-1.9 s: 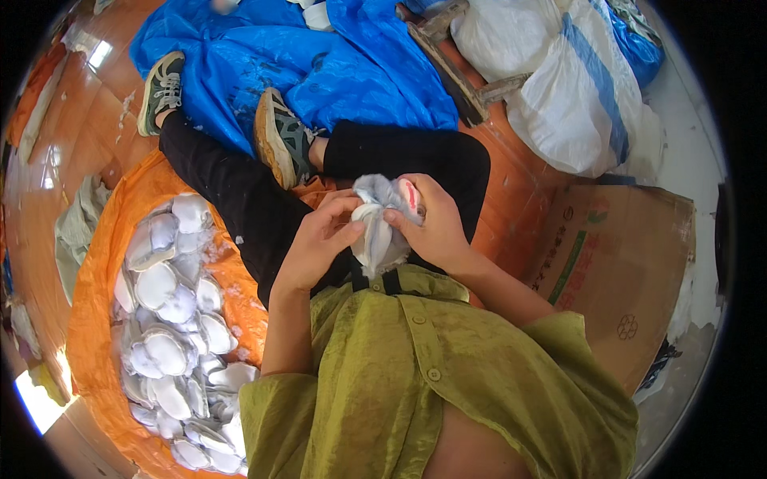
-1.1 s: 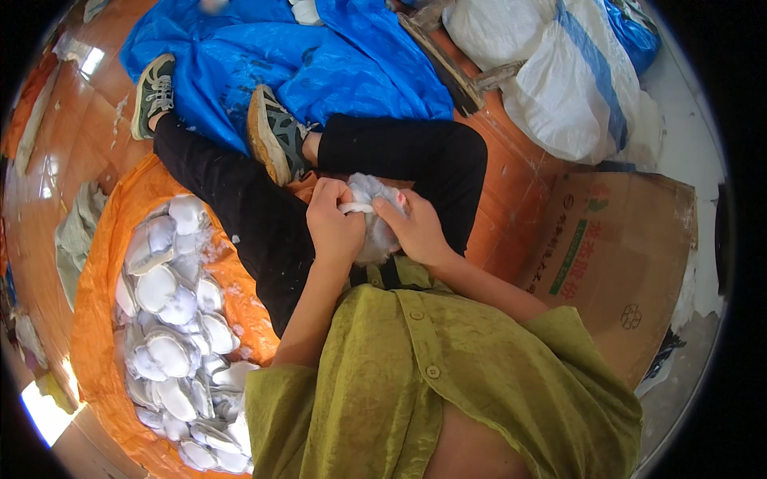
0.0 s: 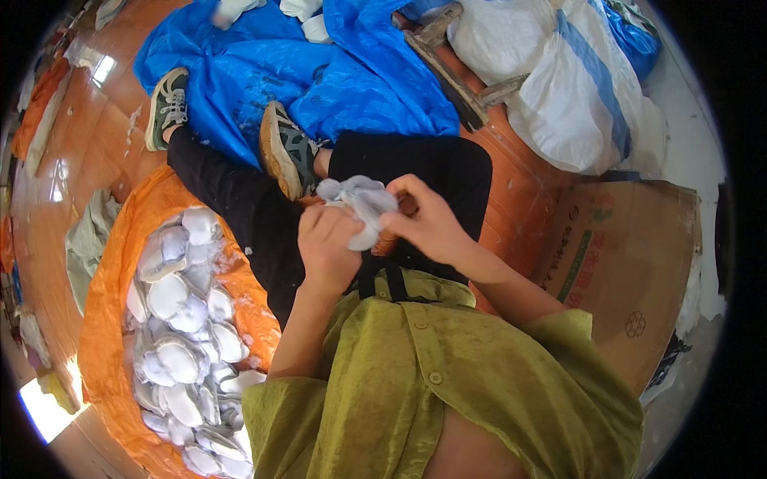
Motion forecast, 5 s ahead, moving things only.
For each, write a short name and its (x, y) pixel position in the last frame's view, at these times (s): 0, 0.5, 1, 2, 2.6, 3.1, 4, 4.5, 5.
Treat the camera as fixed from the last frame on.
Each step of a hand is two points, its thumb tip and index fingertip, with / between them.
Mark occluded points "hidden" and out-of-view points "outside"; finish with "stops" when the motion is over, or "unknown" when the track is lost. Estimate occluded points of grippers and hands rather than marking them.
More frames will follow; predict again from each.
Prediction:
grey and white plush toy skin: (362, 208) (368, 225) (388, 226) (391, 201) (388, 210) (397, 224) (405, 212) (409, 209) (411, 200)
left hand: (360, 226)/(359, 230) (378, 237)/(360, 213) (379, 227)/(374, 216) (381, 221)/(364, 217) (360, 216)/(357, 209) (372, 228)/(367, 208) (388, 229)/(386, 211) (390, 228)/(377, 209) (394, 223)/(382, 224)
right hand: (378, 219)/(387, 197) (375, 217)/(385, 215) (403, 174)/(387, 189) (385, 220)/(390, 225) (378, 237)/(394, 243) (397, 253)/(418, 253) (404, 236)/(423, 223) (414, 221)/(433, 211) (409, 211)/(431, 211)

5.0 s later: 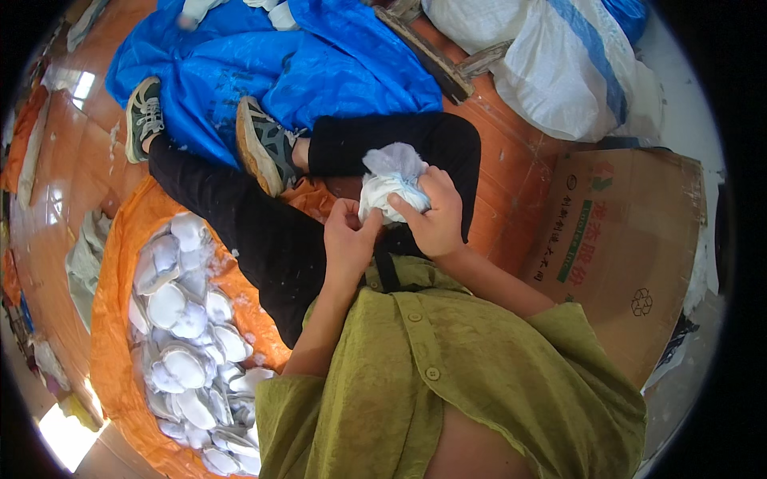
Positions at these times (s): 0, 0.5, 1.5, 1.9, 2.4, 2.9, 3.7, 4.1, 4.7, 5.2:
grey and white plush toy skin: (393, 184) (372, 189) (377, 182) (366, 178) (342, 163) (352, 165) (363, 174) (372, 188) (383, 207) (399, 209)
left hand: (379, 210)/(366, 212) (364, 205)/(372, 201) (363, 221)/(354, 191) (372, 203)/(375, 199) (348, 201)/(338, 182) (338, 194)/(321, 180) (348, 202)/(334, 196) (364, 229)/(351, 213) (377, 235)/(367, 202) (394, 250)/(382, 216)
right hand: (391, 198)/(415, 196) (370, 228)/(398, 217) (392, 170)/(382, 176) (362, 202)/(384, 188) (348, 158)/(348, 158) (360, 168)/(366, 164) (373, 178)/(380, 178) (390, 175)/(373, 186) (392, 170)/(371, 184) (409, 192)/(378, 193)

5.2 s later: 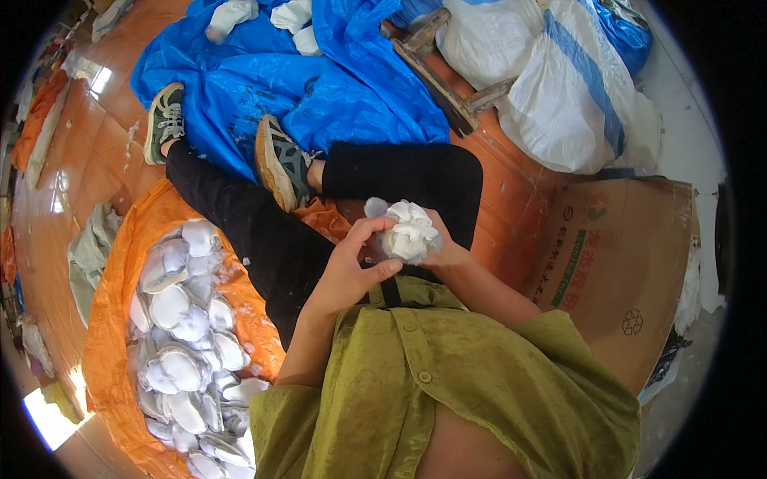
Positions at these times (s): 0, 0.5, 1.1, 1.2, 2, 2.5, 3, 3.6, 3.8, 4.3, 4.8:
grey and white plush toy skin: (406, 231) (411, 227) (389, 232) (385, 231) (405, 237) (393, 224) (403, 225) (407, 224) (411, 222) (401, 239) (388, 222)
left hand: (399, 268)/(391, 236) (411, 253)/(397, 221) (371, 234)/(365, 230) (366, 231)/(360, 231) (404, 250)/(397, 226) (379, 234)/(366, 215) (386, 243)/(378, 215) (396, 250)/(385, 238) (403, 238)/(382, 223) (381, 224)/(371, 215) (373, 223)/(353, 213)
right hand: (417, 216)/(387, 216) (411, 207)/(393, 208) (403, 206)/(393, 210) (406, 210)/(401, 213) (413, 195)/(415, 204) (410, 233)/(404, 197) (407, 237)/(414, 198) (405, 231)/(418, 201) (415, 209)/(420, 200) (407, 230)/(407, 212) (392, 256)/(405, 211)

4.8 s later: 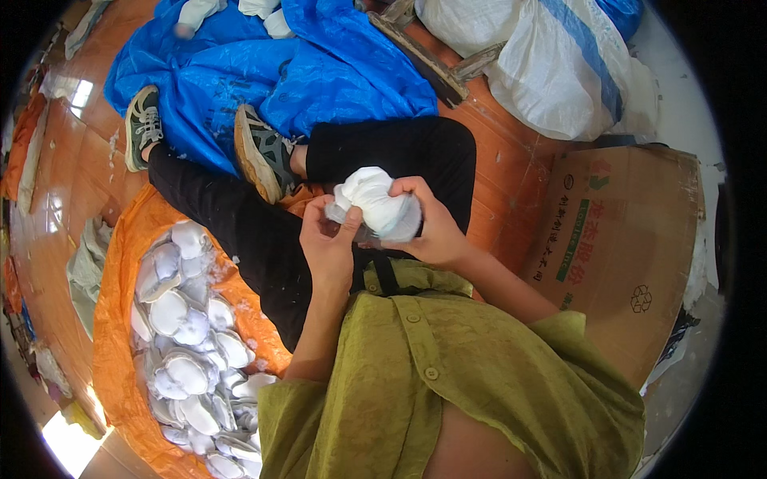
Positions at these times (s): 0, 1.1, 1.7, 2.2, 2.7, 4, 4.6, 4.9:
grey and white plush toy skin: (375, 206) (397, 221) (395, 211) (390, 212) (414, 223) (397, 232) (403, 229) (411, 238)
left hand: (359, 208)/(338, 199) (382, 222)/(374, 215) (367, 204)/(363, 203) (368, 202)/(356, 204) (404, 220)/(389, 205) (392, 231)/(400, 220) (390, 232)/(395, 215) (401, 246)/(404, 219)
right hand: (383, 242)/(393, 193) (399, 226)/(408, 206) (398, 221)/(410, 195) (403, 222)/(403, 197) (427, 193)/(422, 209) (392, 217)/(416, 222) (400, 216)/(422, 223) (413, 222)/(428, 223)

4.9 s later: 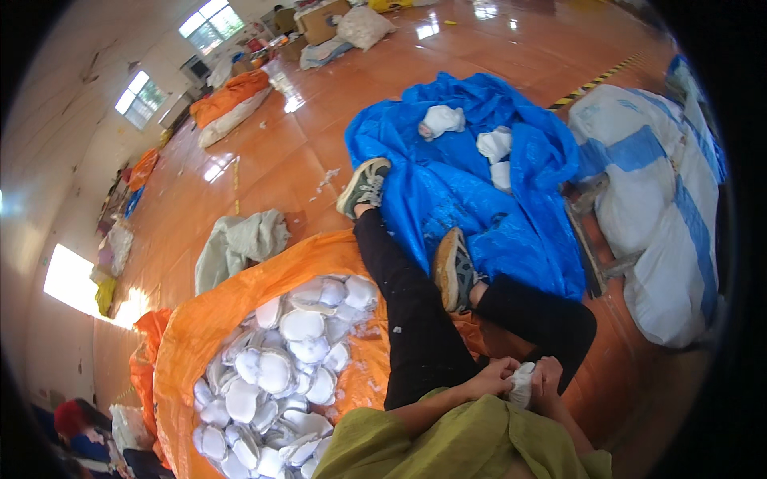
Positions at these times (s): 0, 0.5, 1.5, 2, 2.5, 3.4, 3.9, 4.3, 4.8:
grey and white plush toy skin: (520, 383) (519, 363) (512, 358) (527, 336) (523, 341) (530, 350) (521, 352) (518, 350) (511, 334)
left hand: (510, 386)/(522, 369) (505, 365)/(506, 338) (506, 359)/(508, 347) (517, 365)/(518, 346) (500, 342)/(510, 338) (518, 376)/(530, 348) (510, 377)/(513, 363) (518, 364)/(518, 351) (506, 343)/(507, 330)
right hand: (529, 371)/(537, 377) (530, 355)/(532, 367) (528, 347)/(536, 337) (544, 332)/(531, 330) (539, 333)/(526, 328) (538, 325)/(523, 331) (530, 329)/(515, 334) (527, 335)/(510, 334) (523, 347)/(524, 340)

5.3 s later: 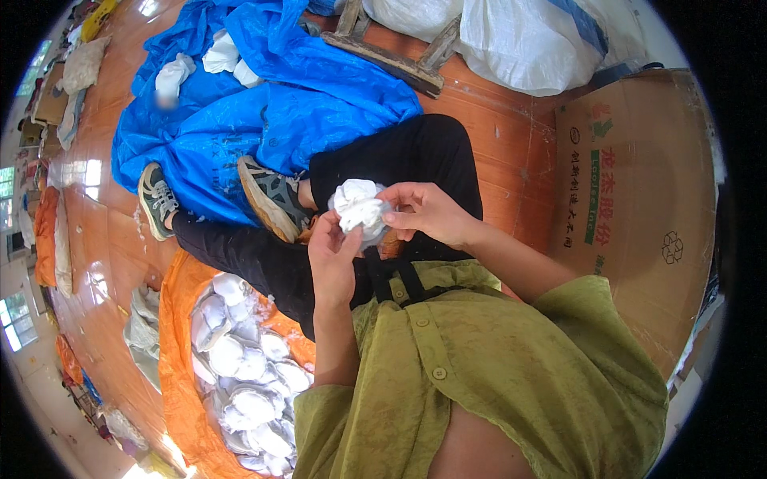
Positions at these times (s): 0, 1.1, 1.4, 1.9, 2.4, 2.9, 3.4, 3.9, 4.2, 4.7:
grey and white plush toy skin: (360, 211) (351, 208) (358, 192) (378, 205) (395, 214) (379, 224) (364, 223) (378, 226) (379, 230) (383, 221)
left hand: (359, 229)/(347, 209) (341, 215)/(337, 213) (371, 213)/(354, 202) (370, 224)/(332, 195) (391, 225)/(385, 216) (367, 233)/(353, 213) (371, 237)/(344, 199) (380, 231)/(370, 214) (380, 234)/(375, 211) (393, 233)/(367, 207)
right hand: (384, 221)/(379, 208) (370, 220)/(377, 208) (380, 207)/(384, 194) (388, 193)/(405, 185) (399, 179)/(411, 167) (382, 197)/(376, 192) (396, 201)/(370, 199) (399, 212)/(378, 211) (399, 220)/(385, 214) (405, 219)/(385, 210)

